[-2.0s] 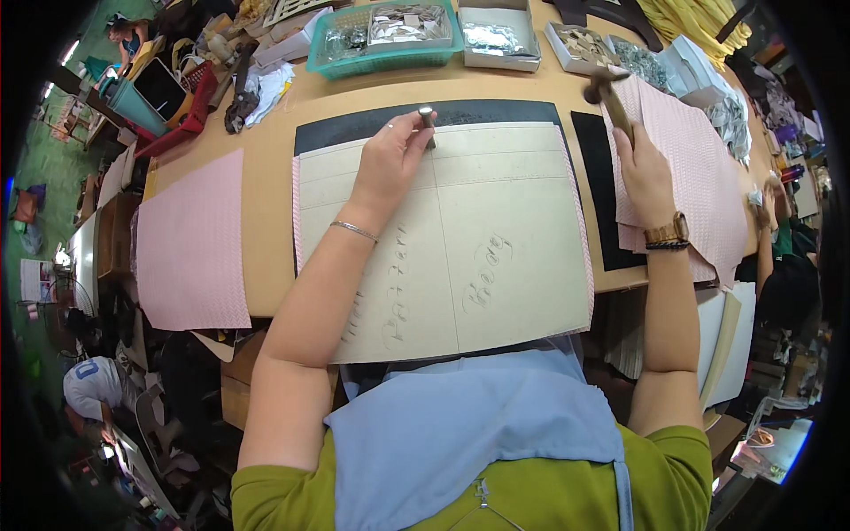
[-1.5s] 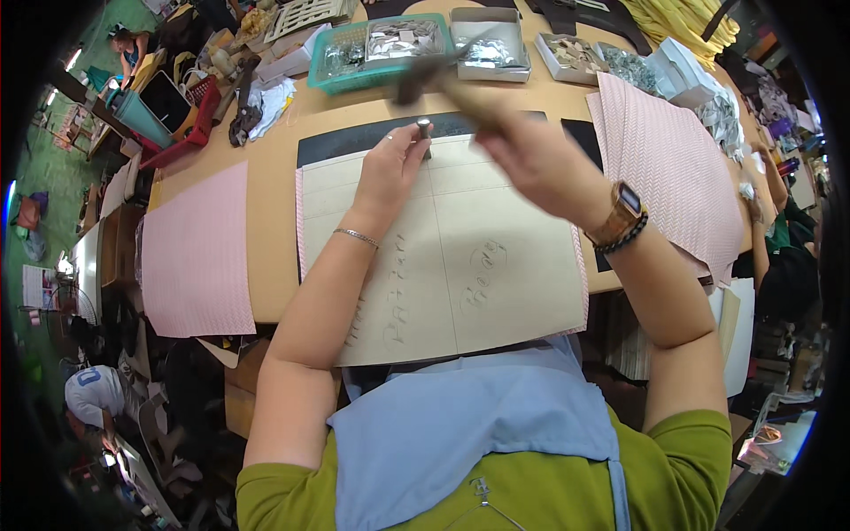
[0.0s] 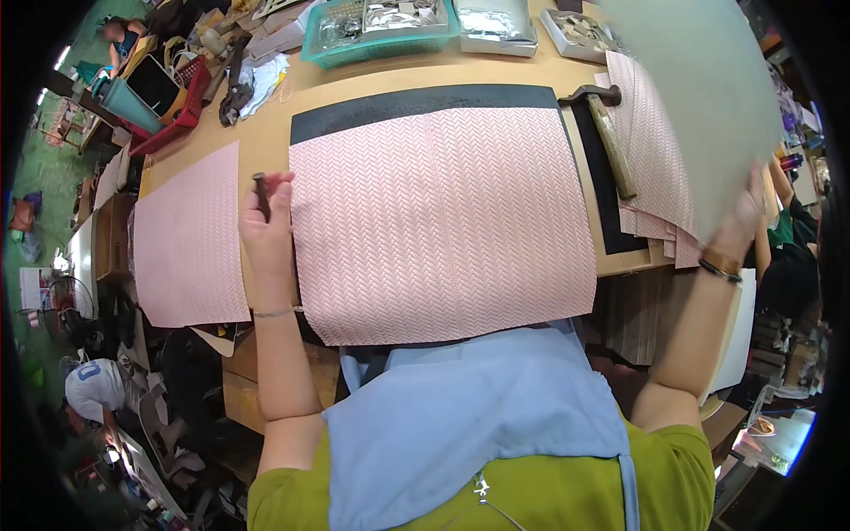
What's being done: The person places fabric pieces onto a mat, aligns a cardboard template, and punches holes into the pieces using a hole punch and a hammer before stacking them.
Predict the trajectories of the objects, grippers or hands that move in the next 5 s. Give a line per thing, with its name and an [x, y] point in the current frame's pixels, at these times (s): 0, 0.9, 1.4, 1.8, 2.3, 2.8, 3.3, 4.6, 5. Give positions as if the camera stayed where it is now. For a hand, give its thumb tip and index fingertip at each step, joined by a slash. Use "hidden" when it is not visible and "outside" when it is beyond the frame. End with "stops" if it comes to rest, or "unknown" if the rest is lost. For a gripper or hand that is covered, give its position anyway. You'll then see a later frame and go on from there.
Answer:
metal hole punch: [262, 196] [397, 107] [388, 115] [373, 113] [323, 180] [221, 235] [340, 192] [284, 232] [285, 170]
cardboard template: [704, 113] [735, 312] [727, 316] stops
pink woven fabric piece: [445, 223] [445, 223] [442, 221] [446, 222] [687, 157] [684, 139] [683, 149] stops
pink woven fabric piece: [190, 242] [190, 242] [190, 242] [190, 242] [190, 242] [177, 249] [321, 237] [437, 214] [439, 213]
left hand: [280, 182]/[276, 174] [406, 115]/[402, 104] [393, 118]/[388, 112] [384, 119]/[380, 108] [348, 176]/[341, 169] [236, 232]/[223, 241] [356, 200]/[365, 179] [302, 228]/[296, 227] [302, 166]/[297, 165]
right hand: [756, 160]/[743, 142] [740, 313]/[758, 317] [546, 234]/[576, 184] [544, 214]/[555, 186] [765, 161]/[784, 152] [700, 167]/[713, 158] [548, 195]/[511, 179] [574, 217]/[582, 180] [555, 152]/[560, 131]

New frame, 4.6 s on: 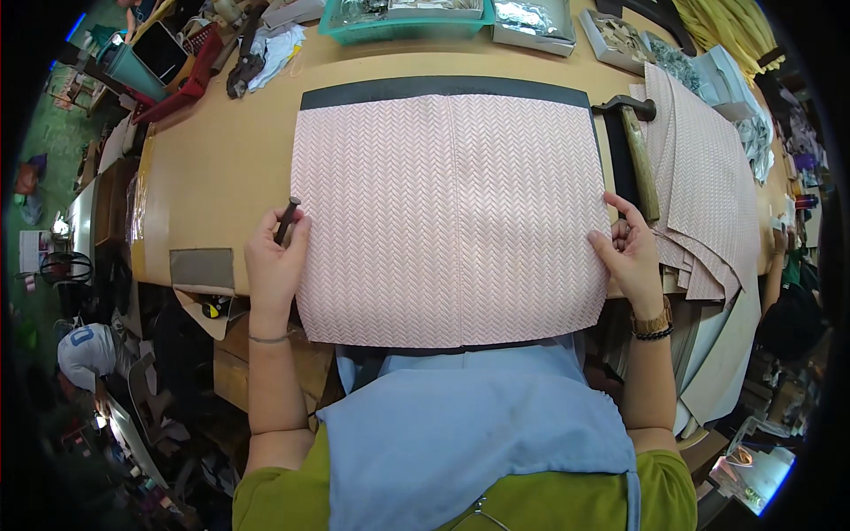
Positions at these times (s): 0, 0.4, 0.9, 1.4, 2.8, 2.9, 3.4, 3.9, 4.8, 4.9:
metal hole punch: [286, 220] [291, 155] [279, 161] [340, 86] [439, 90] [437, 91] [445, 93] [450, 91] [392, 76] [408, 62]
wooden-handled hammer: [639, 157] [639, 157] [639, 157] [639, 157] [639, 157] [639, 157] [637, 144] [634, 99] [670, 168] [664, 178]
left hand: [305, 218]/[299, 216] [310, 151]/[305, 149] [302, 155]/[295, 154] [347, 84]/[345, 67] [444, 97]/[445, 80] [443, 97]/[444, 79] [451, 100]/[453, 82] [452, 95]/[451, 84] [394, 68]/[402, 68] [418, 52]/[422, 51]
right hand: [593, 235]/[605, 197] [582, 164]/[589, 142] [583, 162]/[588, 143] [604, 176]/[606, 164] [605, 174]/[606, 163] [603, 174]/[606, 163] [620, 166]/[634, 147] [606, 121]/[609, 107] [625, 186]/[637, 163] [625, 201]/[639, 177]

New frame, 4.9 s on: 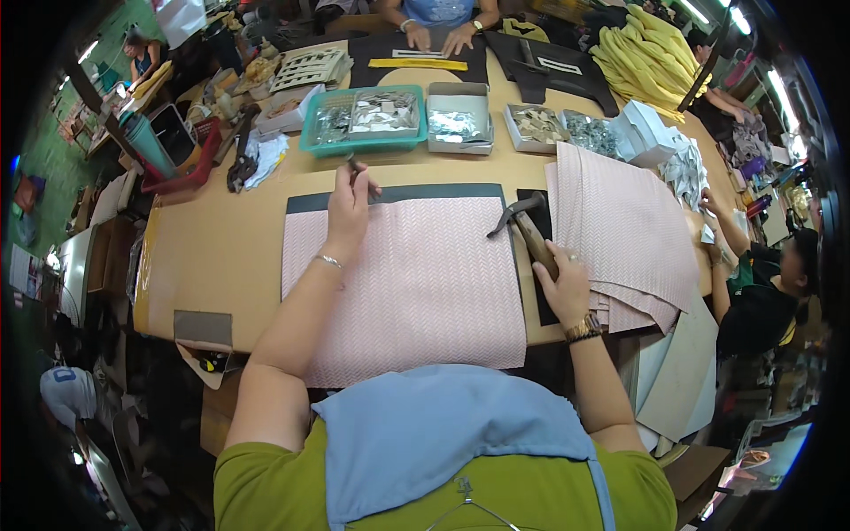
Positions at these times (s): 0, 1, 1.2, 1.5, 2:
metal hole punch: [364, 175] [466, 122] stops
wooden-handled hammer: [535, 242] [551, 186] [533, 195] [461, 175] [461, 175]
left hand: [369, 170]/[372, 168] [406, 222]/[409, 213] [410, 226]/[413, 217] stops
right hand: [537, 264]/[549, 242] [536, 222]/[544, 204] [537, 234]/[545, 218] [510, 153]/[515, 144] [372, 119]/[381, 118]

